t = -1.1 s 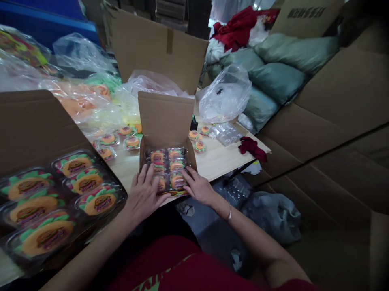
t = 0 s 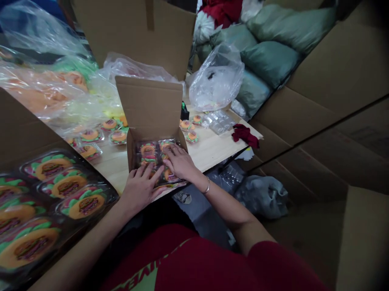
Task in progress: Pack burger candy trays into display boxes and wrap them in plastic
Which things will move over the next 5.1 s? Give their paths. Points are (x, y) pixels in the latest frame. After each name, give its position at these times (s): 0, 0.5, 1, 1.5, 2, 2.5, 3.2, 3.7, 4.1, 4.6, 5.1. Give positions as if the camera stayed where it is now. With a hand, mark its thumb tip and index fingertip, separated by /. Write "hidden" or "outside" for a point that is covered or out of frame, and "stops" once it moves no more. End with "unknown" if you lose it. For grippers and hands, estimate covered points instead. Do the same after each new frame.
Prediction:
burger candy in clear tray: (192, 137) (192, 137) (192, 137) (192, 137) (192, 137) (191, 138) (194, 141) (161, 134) (161, 136) (163, 134) (163, 134)
right hand: (163, 159)/(163, 147) (181, 182)/(177, 168) (178, 185)/(174, 166) (180, 151)/(179, 152) (174, 185)/(172, 180) (189, 136)/(186, 131) (190, 145)/(193, 132) (154, 139)/(163, 127) (165, 143)/(164, 133) (184, 121)/(180, 118) (181, 134)/(186, 128)

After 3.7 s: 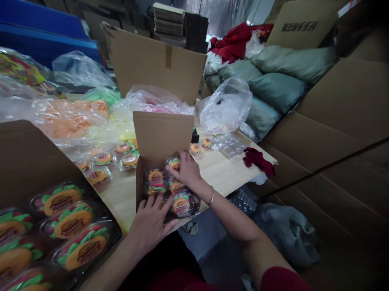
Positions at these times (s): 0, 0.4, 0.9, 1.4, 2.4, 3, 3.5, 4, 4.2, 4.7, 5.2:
burger candy in clear tray: (195, 150) (195, 150) (195, 150) (197, 154) (175, 156) (158, 171) stops
burger candy in clear tray: (207, 142) (207, 142) (207, 142) (207, 142) (207, 142) (207, 142) (202, 142) (211, 146) (193, 167) (179, 185) (190, 182)
left hand: (175, 218)/(174, 196) (177, 220)/(175, 197) (176, 220)/(175, 197) (175, 220)/(174, 197) (167, 225)/(170, 202) (169, 225)/(170, 202) unknown
right hand: (166, 169)/(176, 155) (176, 172)/(176, 162) (196, 149)/(192, 145) (192, 159)/(197, 153) (172, 167)/(176, 141) (179, 149)/(176, 144) (197, 142)/(204, 140) (210, 142)/(214, 138) (188, 170)/(195, 153) (175, 185)/(184, 172) (193, 183)/(195, 169)

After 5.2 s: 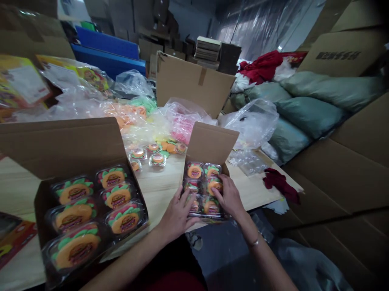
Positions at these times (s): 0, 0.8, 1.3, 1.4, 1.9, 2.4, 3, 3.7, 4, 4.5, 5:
burger candy in clear tray: (158, 159) (151, 171) (193, 178) (193, 179) (194, 181) (194, 184) (198, 178) stops
burger candy in clear tray: (136, 166) (136, 166) (136, 166) (136, 166) (136, 166) (136, 166) (137, 167) (198, 202) (194, 197) (196, 194) (196, 192)
left hand: (194, 218)/(195, 197) (188, 210)/(191, 203) (188, 211)/(192, 200) (188, 211)/(192, 199) (189, 213)/(191, 196) (187, 215)/(191, 198) (117, 224)/(109, 200) (186, 225)/(187, 199) (186, 212)/(191, 192) (183, 209)/(186, 193) (184, 203)/(184, 194)
right hand: (214, 188)/(217, 176) (147, 177)/(147, 165) (196, 181)/(198, 171) (198, 182)/(199, 172) (198, 183)/(193, 174) (197, 184)/(193, 172) (127, 167)/(137, 168) (203, 205)/(199, 191) (195, 210)/(199, 183) (189, 206)/(199, 181) (191, 203)/(200, 178)

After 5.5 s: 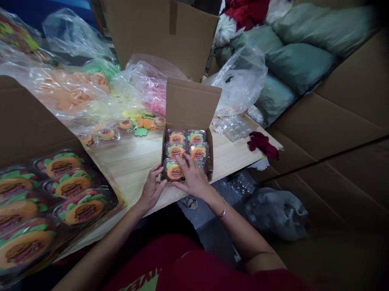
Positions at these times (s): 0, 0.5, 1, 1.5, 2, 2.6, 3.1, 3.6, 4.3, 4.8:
burger candy in clear tray: (107, 134) (107, 134) (107, 134) (107, 134) (107, 134) (107, 134) (106, 145) (138, 184) (202, 167) (204, 164)
left hand: (165, 181)/(164, 169) (164, 180)/(161, 169) (183, 178)/(188, 165) (182, 175)/(186, 165) (181, 176)/(187, 165) (163, 207)/(163, 187) (150, 221)/(149, 197) (150, 198)/(124, 181) (185, 176)/(191, 164) (179, 171)/(170, 154)
right hand: (173, 182)/(175, 156) (210, 168)/(207, 156) (204, 176)/(204, 162) (205, 176)/(209, 162) (206, 177)/(206, 165) (110, 148)/(102, 139) (103, 152)/(109, 145) (126, 196)/(138, 166) (199, 173)/(201, 155) (206, 167)/(212, 151)

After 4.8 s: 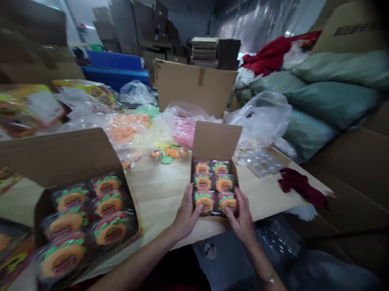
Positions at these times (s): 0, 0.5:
left hand: (201, 206)/(193, 186) (41, 254)/(18, 238)
right hand: (230, 207)/(237, 189) (134, 219)/(139, 197)

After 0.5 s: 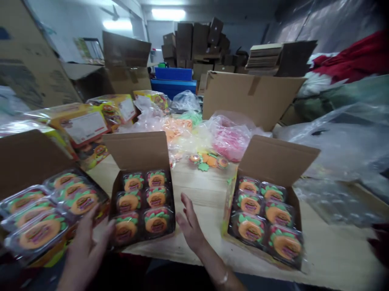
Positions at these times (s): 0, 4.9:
left hand: (115, 218)/(105, 200) (271, 273)/(273, 248)
right hand: (176, 216)/(180, 196) outside

